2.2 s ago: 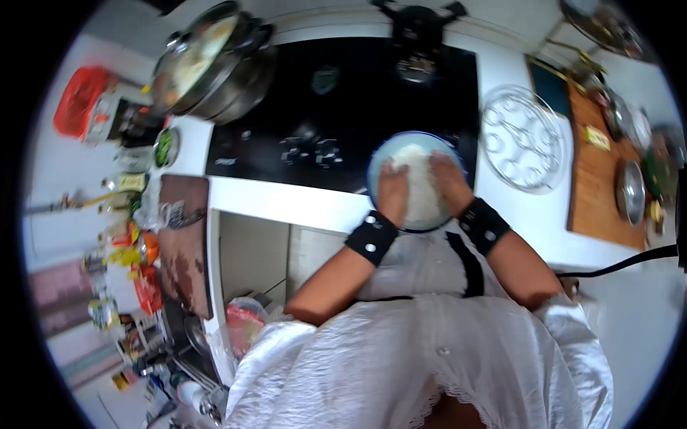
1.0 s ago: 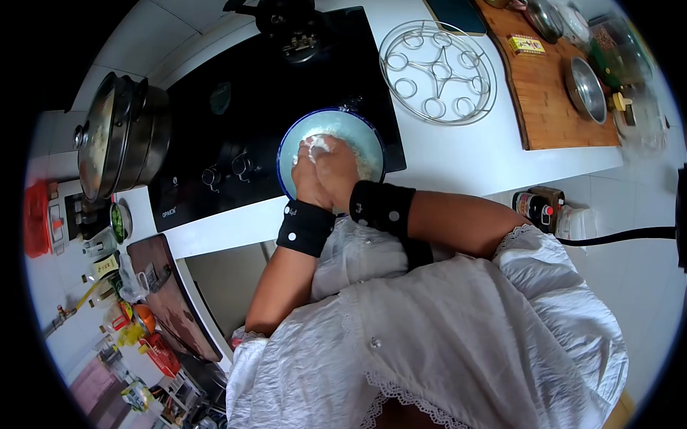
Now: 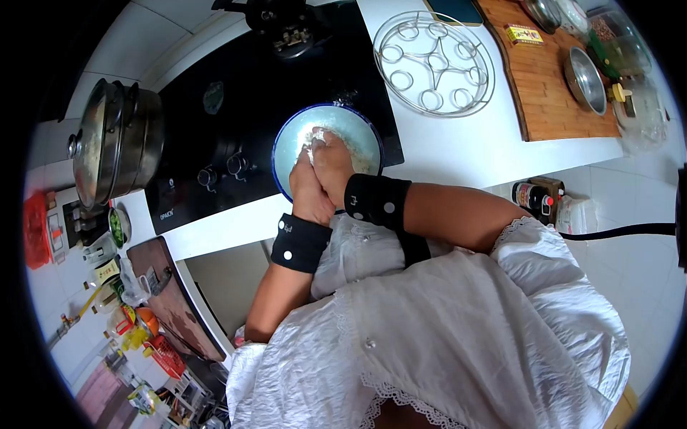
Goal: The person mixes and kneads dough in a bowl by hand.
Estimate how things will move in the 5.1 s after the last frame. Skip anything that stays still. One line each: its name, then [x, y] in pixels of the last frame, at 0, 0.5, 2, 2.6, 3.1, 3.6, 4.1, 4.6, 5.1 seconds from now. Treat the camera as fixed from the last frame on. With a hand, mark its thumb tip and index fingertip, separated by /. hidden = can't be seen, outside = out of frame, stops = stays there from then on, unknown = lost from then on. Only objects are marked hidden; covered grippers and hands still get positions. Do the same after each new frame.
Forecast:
crumbly white flour dough: [316, 140] [315, 139] [316, 142] [316, 158] [330, 166] [318, 146] [322, 155] [328, 157] [328, 157]
left hand: [304, 146]/[325, 143] [306, 145]/[324, 143] [302, 148]/[321, 143] [302, 151]/[308, 139] [318, 167]/[313, 152] [342, 182]/[317, 157] [313, 172]/[304, 151] [321, 175]/[298, 144] [333, 171]/[314, 136]
right hand: [315, 141]/[311, 132] [315, 138]/[312, 133] [312, 140]/[309, 135] [315, 131]/[310, 123] [321, 135]/[325, 126] [345, 163]/[332, 142] [342, 152]/[339, 143] [346, 155]/[336, 121] [330, 162]/[326, 134]

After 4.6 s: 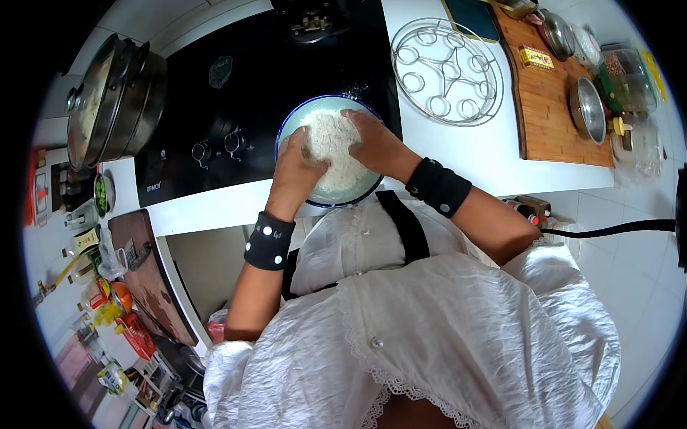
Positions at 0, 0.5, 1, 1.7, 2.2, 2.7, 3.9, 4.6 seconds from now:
crumbly white flour dough: [333, 146] [331, 147] [332, 150] [329, 152] [330, 128] [328, 138] [328, 129] [328, 127]
left hand: [323, 163]/[305, 129] [334, 162]/[320, 124] [321, 164]/[314, 130] [310, 129]/[319, 126] [309, 125]/[325, 125] [309, 127]/[321, 130] [321, 133]/[337, 131] [323, 132]/[342, 132]
right hand: [351, 147]/[346, 112] [333, 152]/[332, 124] [343, 149]/[340, 123] [326, 130]/[329, 126] [321, 125]/[335, 118] [323, 140]/[320, 139] [333, 129]/[325, 133] [332, 128]/[326, 134]

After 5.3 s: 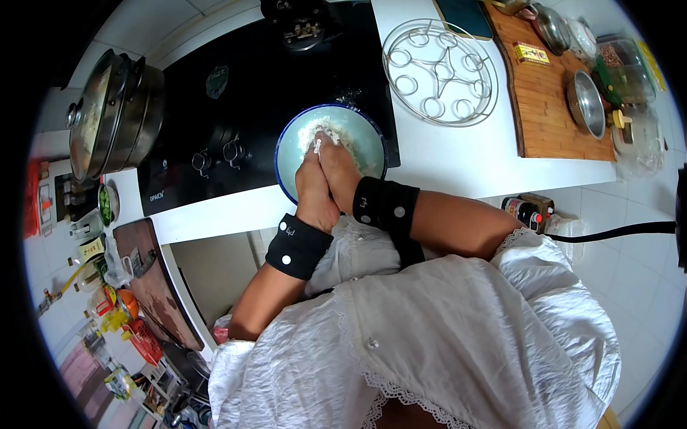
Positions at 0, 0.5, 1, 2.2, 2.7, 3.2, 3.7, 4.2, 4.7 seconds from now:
crumbly white flour dough: [324, 135] [331, 138] [332, 143] [328, 140] [331, 143] [334, 150] [337, 151] [336, 147] [326, 171]
right hand: [323, 137]/[309, 148] [317, 139]/[311, 147] [318, 149]/[309, 153] [322, 143]/[307, 153] [311, 143]/[307, 151] [306, 149]/[305, 148] [309, 151]/[301, 147] [306, 146]/[305, 145] [333, 151]/[325, 130]

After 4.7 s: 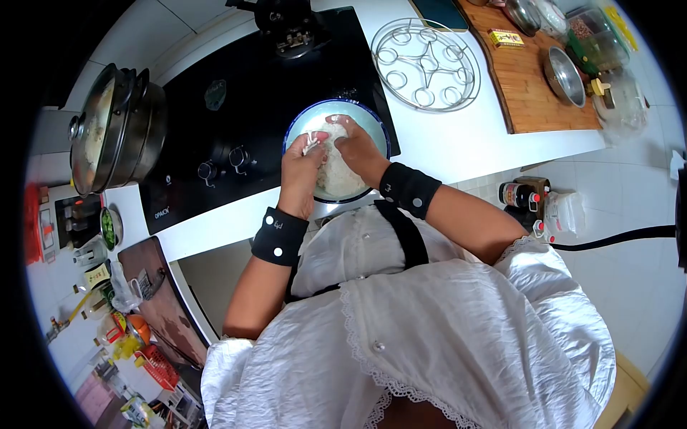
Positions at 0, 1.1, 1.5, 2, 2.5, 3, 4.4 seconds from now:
crumbly white flour dough: [335, 160] [335, 144] [334, 148] [337, 157] [341, 153] [333, 145] [336, 154]
left hand: [325, 144]/[329, 136] [334, 163]/[320, 140] [331, 169]/[322, 145] [342, 151]/[322, 125] [344, 170]/[335, 141] [344, 179]/[332, 142] [318, 131]/[313, 128]
right hand: [339, 141]/[329, 124] [349, 158]/[344, 129] [347, 158]/[347, 127] [334, 137]/[335, 124] [344, 138]/[336, 133] [354, 169]/[336, 135] [340, 129]/[339, 119]

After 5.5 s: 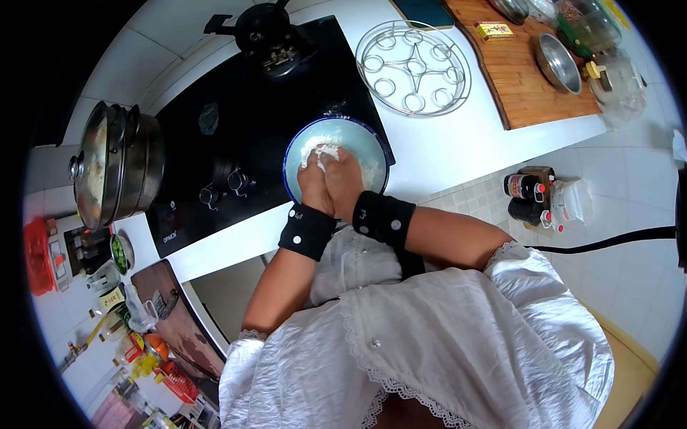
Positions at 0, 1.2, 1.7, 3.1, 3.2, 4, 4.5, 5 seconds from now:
crumbly white flour dough: [324, 153] [329, 152] [330, 153] [335, 152] [337, 152] [337, 156] [331, 175] [334, 175]
left hand: [315, 151]/[322, 152] [312, 151]/[329, 151] [310, 153]/[329, 154] [314, 155]/[332, 154] [310, 155]/[328, 154] [307, 156]/[326, 155] [318, 166]/[318, 152] [319, 165]/[323, 162]
right hand: [326, 154]/[319, 151] [322, 157]/[314, 156] [323, 162]/[316, 158] [316, 166]/[316, 161] [320, 159]/[313, 157] [318, 163]/[314, 153] [336, 151]/[330, 146] [330, 162]/[327, 145]

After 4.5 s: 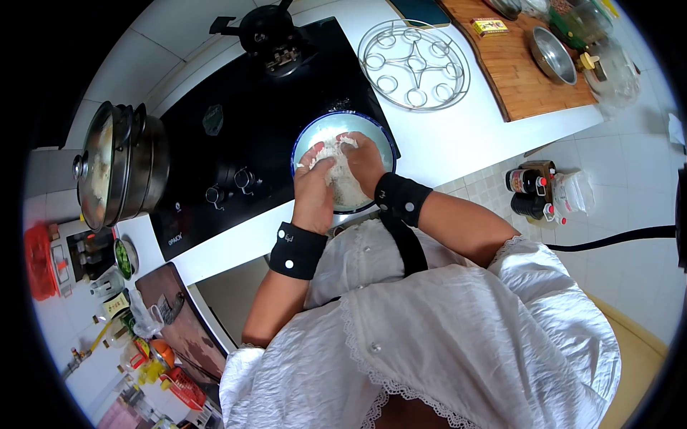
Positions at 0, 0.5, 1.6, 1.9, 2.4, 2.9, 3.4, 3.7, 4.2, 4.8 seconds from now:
crumbly white flour dough: [339, 167] [342, 168] [341, 156] [339, 153] [337, 149] [340, 162] [339, 159] [340, 163] stops
left hand: [328, 157]/[327, 145] [328, 158]/[331, 155] [333, 164]/[325, 143] [339, 166]/[327, 141] [343, 173]/[317, 130] [337, 165]/[328, 147] [333, 165]/[329, 140] [319, 166]/[311, 143] [326, 138]/[327, 134] [328, 134]/[336, 137]
right hand: [343, 145]/[337, 140] [338, 155]/[335, 139] [357, 159]/[348, 133] [342, 164]/[339, 127] [348, 168]/[339, 123] [348, 155]/[339, 144] [345, 168]/[326, 132] [347, 147]/[351, 122] [333, 145]/[329, 135] [342, 120]/[333, 132]

